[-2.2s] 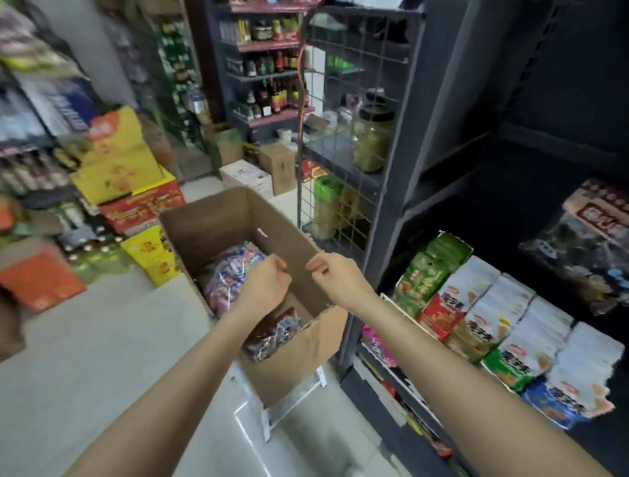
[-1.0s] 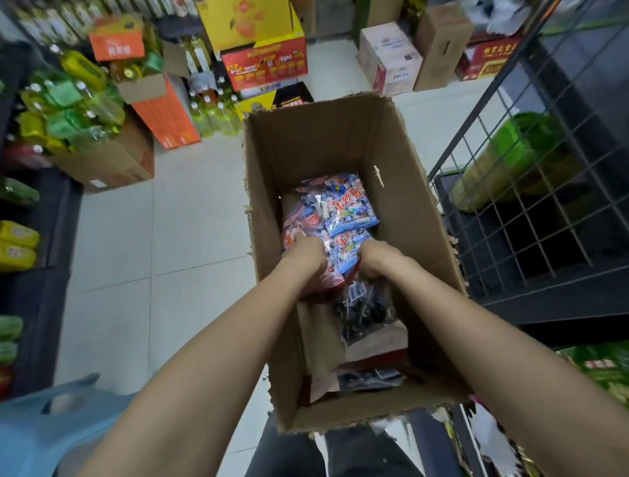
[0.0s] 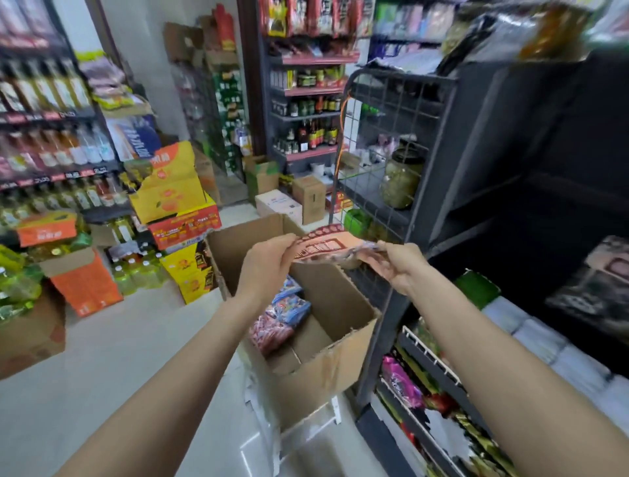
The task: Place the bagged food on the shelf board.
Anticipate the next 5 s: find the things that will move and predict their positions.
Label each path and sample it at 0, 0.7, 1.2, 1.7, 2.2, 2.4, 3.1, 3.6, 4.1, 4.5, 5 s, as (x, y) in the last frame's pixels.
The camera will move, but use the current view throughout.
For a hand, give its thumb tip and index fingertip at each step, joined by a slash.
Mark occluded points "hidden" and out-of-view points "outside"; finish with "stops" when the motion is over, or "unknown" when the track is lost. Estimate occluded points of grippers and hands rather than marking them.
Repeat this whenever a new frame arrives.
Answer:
brown-topped lollipop bag: (329, 246) outside outside outside outside outside outside outside outside hidden hidden
left hand: (297, 242)/(297, 248) outside (622, 288)/(618, 294) outside/(626, 297) outside outside outside outside (444, 278)/(445, 273) (283, 305)/(274, 297) (267, 309)/(248, 290)
right hand: (376, 247)/(373, 248) outside outside outside outside outside outside outside (478, 293)/(462, 285) (313, 292)/(308, 284) (286, 297)/(293, 287)

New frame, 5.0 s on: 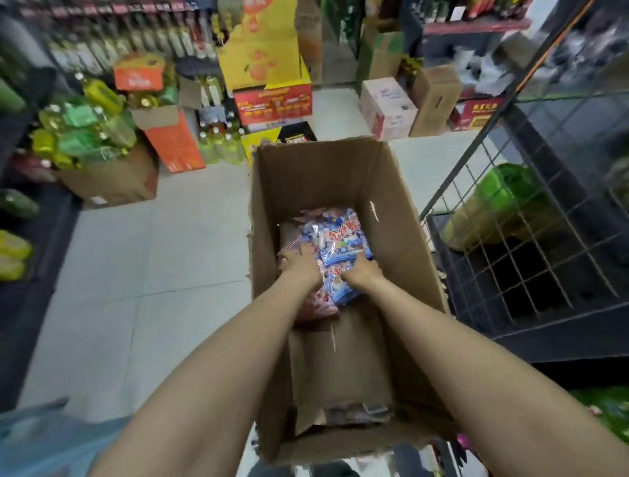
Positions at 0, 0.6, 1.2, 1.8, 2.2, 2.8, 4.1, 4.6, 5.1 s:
brown-topped lollipop bag: (349, 415) (349, 415) (349, 415) (349, 415) (346, 394) (342, 366) outside hidden hidden
blue-edged candy bag: (339, 280) (335, 288) (332, 277) (354, 289) (379, 332) (379, 328) hidden hidden hidden
left hand: (310, 277)/(295, 240) (314, 299)/(293, 255) (316, 304)/(284, 261) (358, 325)/(338, 284) (371, 418)/(372, 401) (332, 331)/(339, 326) unknown
right hand: (341, 270)/(358, 253) (333, 291)/(374, 267) (331, 276)/(347, 280) (369, 283)/(379, 286) (427, 328)/(417, 321) (426, 326)/(416, 326) unknown

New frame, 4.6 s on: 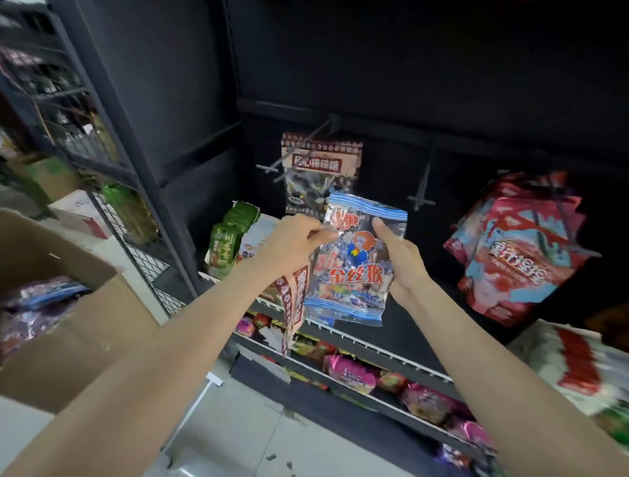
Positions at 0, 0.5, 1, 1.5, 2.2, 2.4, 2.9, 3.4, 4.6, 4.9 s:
brown-topped lollipop bag: (293, 300) (335, 305) (345, 290) (362, 273) (367, 245) (360, 247) (324, 262) (313, 236) (277, 218) (279, 212)
blue-edged candy bag: (354, 259) (396, 261) (410, 253) (410, 251) (411, 196) (417, 188) (421, 196) stops
left hand: (338, 230)/(318, 246) (375, 240)/(344, 255) (374, 224)/(369, 224) (386, 202)/(374, 209) (387, 184)/(380, 188) (384, 191)/(380, 191) (342, 215)/(336, 201) (275, 224)/(278, 220) (267, 174)/(271, 174) (264, 175)/(268, 173)
right hand: (367, 225)/(358, 234) (421, 217)/(411, 227) (438, 212)/(432, 236) (430, 199)/(429, 222) (444, 177)/(434, 167) (431, 195)/(433, 181) (339, 241)/(340, 230) (340, 228)/(348, 227) (279, 174)/(274, 180) (282, 173)/(279, 180)

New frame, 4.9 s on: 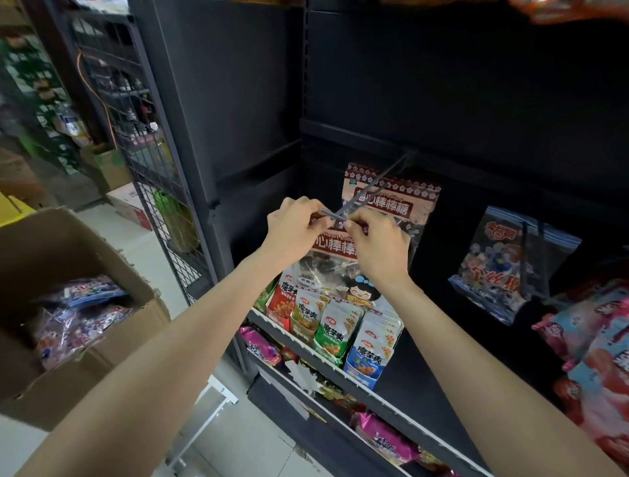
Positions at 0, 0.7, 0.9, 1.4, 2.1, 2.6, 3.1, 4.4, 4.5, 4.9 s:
brown-topped lollipop bag: (339, 264) (371, 232) (373, 231) (371, 224) stops
red-edged candy bag: hidden hidden hidden hidden hidden (78, 341) (94, 344) (253, 317) (319, 338) (471, 370)
red-edged candy bag: hidden hidden hidden hidden hidden (39, 319) (44, 321) (227, 303) (277, 316) (396, 345)
left hand: (327, 215)/(330, 213) (376, 182)/(370, 188) (377, 180)/(371, 183) (360, 183)/(363, 174) (91, 268)/(96, 268) (57, 321)/(38, 315) (63, 325)/(53, 330) (243, 229)/(267, 211) (303, 244)/(324, 228) (417, 279)/(427, 264)
right hand: (348, 218)/(343, 224) (383, 186)/(379, 186) (388, 185)/(386, 184) (396, 199)/(403, 187) (126, 271)/(120, 270) (69, 308)/(87, 306) (82, 324)/(88, 330) (268, 238)/(259, 257) (345, 265)/(327, 277) (491, 304)/(477, 326)

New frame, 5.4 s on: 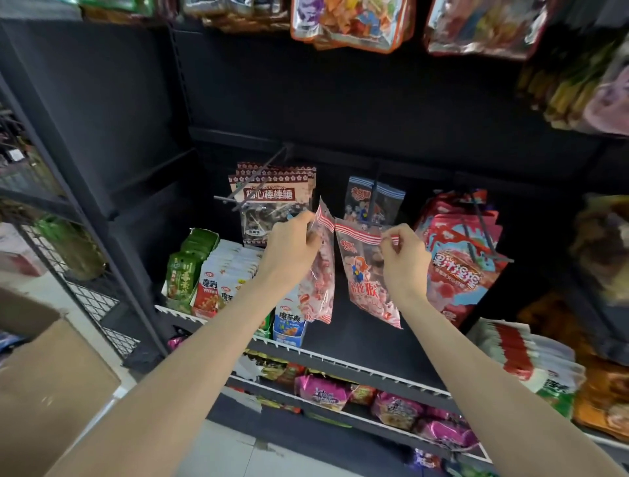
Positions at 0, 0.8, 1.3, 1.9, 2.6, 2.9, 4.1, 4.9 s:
red-edged candy bag: (367, 272) (366, 244) (365, 219) (370, 208) (370, 208) (370, 208) hidden hidden
red-edged candy bag: (318, 270) (321, 254) (321, 262) (351, 285) (363, 273) (365, 256) (363, 219) (363, 219)
left hand: (312, 230)/(315, 222) (318, 216)/(319, 205) (317, 229)/(319, 220) (346, 251)/(343, 240) (357, 228)/(358, 215) (348, 215)/(358, 211) (193, 263)/(196, 254) outside
right hand: (390, 237)/(382, 238) (394, 219)/(383, 211) (383, 228)/(379, 219) (365, 245)/(357, 242) (383, 227)/(375, 225) (386, 218)/(379, 213) (225, 265)/(214, 265) outside

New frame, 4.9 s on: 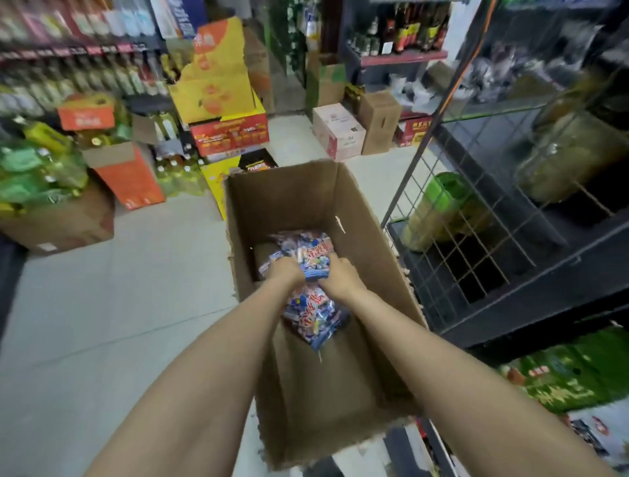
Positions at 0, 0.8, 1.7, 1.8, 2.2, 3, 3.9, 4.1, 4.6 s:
blue-edged candy bag: (313, 256) (310, 249) outside outside hidden hidden hidden hidden hidden
blue-edged candy bag: (314, 315) (310, 307) outside outside hidden hidden hidden hidden hidden
left hand: (296, 275)/(292, 272) (291, 282)/(285, 281) outside unknown
right hand: (314, 279)/(329, 253) (326, 269)/(326, 261) unknown

